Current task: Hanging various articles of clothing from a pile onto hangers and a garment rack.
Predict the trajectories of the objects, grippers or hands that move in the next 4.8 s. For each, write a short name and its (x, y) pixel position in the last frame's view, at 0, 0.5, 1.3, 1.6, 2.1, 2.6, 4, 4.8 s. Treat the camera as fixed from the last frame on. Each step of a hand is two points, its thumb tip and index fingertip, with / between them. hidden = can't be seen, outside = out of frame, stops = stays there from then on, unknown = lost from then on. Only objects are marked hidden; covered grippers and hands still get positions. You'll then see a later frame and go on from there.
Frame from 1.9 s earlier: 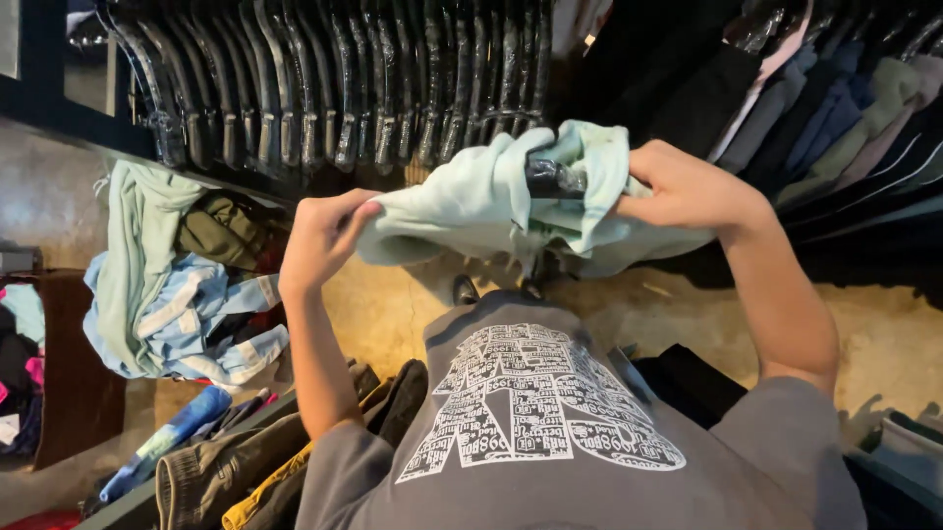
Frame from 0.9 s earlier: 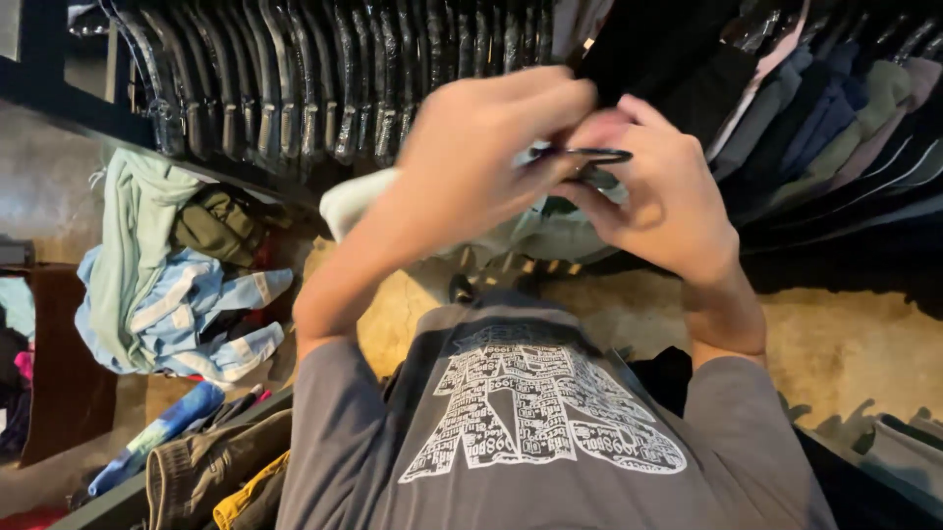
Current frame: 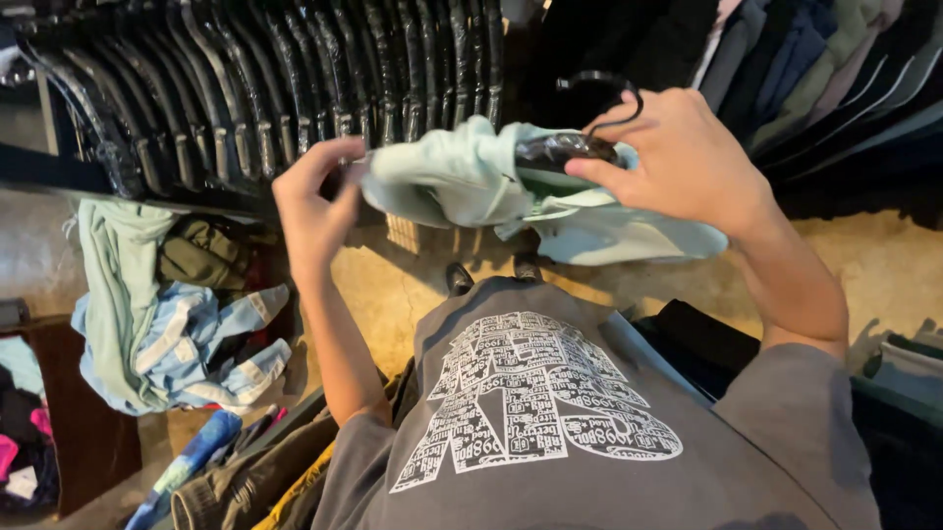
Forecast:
mint green hoodie: (501, 191) (598, 231) (685, 262) (632, 213) (552, 131) (495, 122) (540, 131) (609, 189)
black plastic hanger: (567, 149) (646, 175) (801, 177) (739, 94) (607, 55) (513, 61) (608, 65) hidden
left hand: (366, 163)/(361, 144) (590, 172)/(582, 133) (627, 109)/(661, 71) (591, 124)/(596, 113) (589, 155)/(570, 100) (524, 151)/(505, 105) (611, 166)/(620, 129) (309, 334)/(302, 319)
right hand: (573, 173)/(597, 142) (640, 199)/(669, 182) (790, 190)/(824, 218) (733, 86)/(758, 119) (590, 45)/(607, 57) (537, 121)/(545, 118) (600, 79)/(619, 82) (312, 311)/(305, 297)

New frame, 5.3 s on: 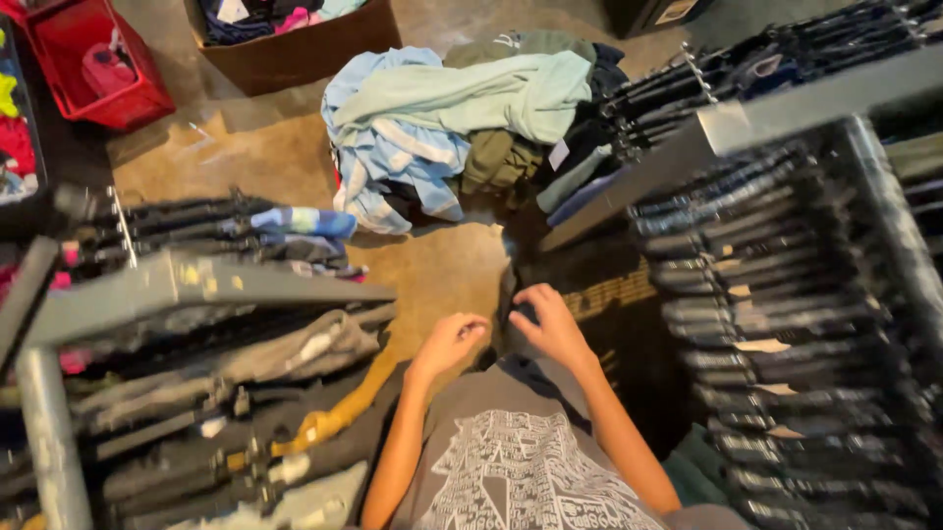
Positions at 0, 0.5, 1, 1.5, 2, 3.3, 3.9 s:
pale green sweatshirt: (471, 97) (471, 97) (477, 96) outside (505, 114) outside outside
left hand: (483, 331)/(486, 322) (439, 199)/(444, 196) (449, 174)/(451, 173) (456, 120)/(424, 73) (377, 43)/outside outside outside
right hand: (517, 315)/(523, 298) (499, 137)/(512, 135) (503, 124)/(504, 133) (514, 6)/outside (501, 160)/(507, 127) outside outside

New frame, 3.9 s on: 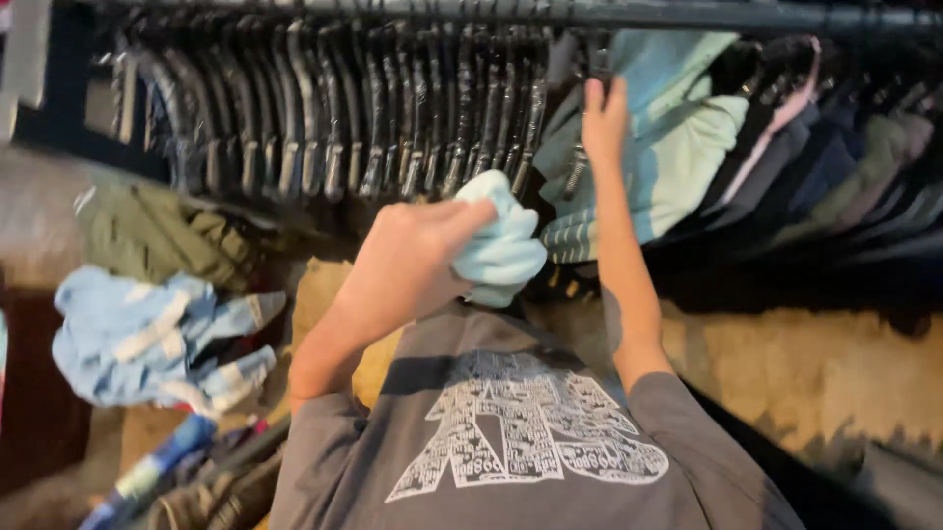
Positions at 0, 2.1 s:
pale green sweatshirt: (497, 238) (495, 292)
left hand: (467, 260)/(477, 233) (610, 374)/(652, 300)

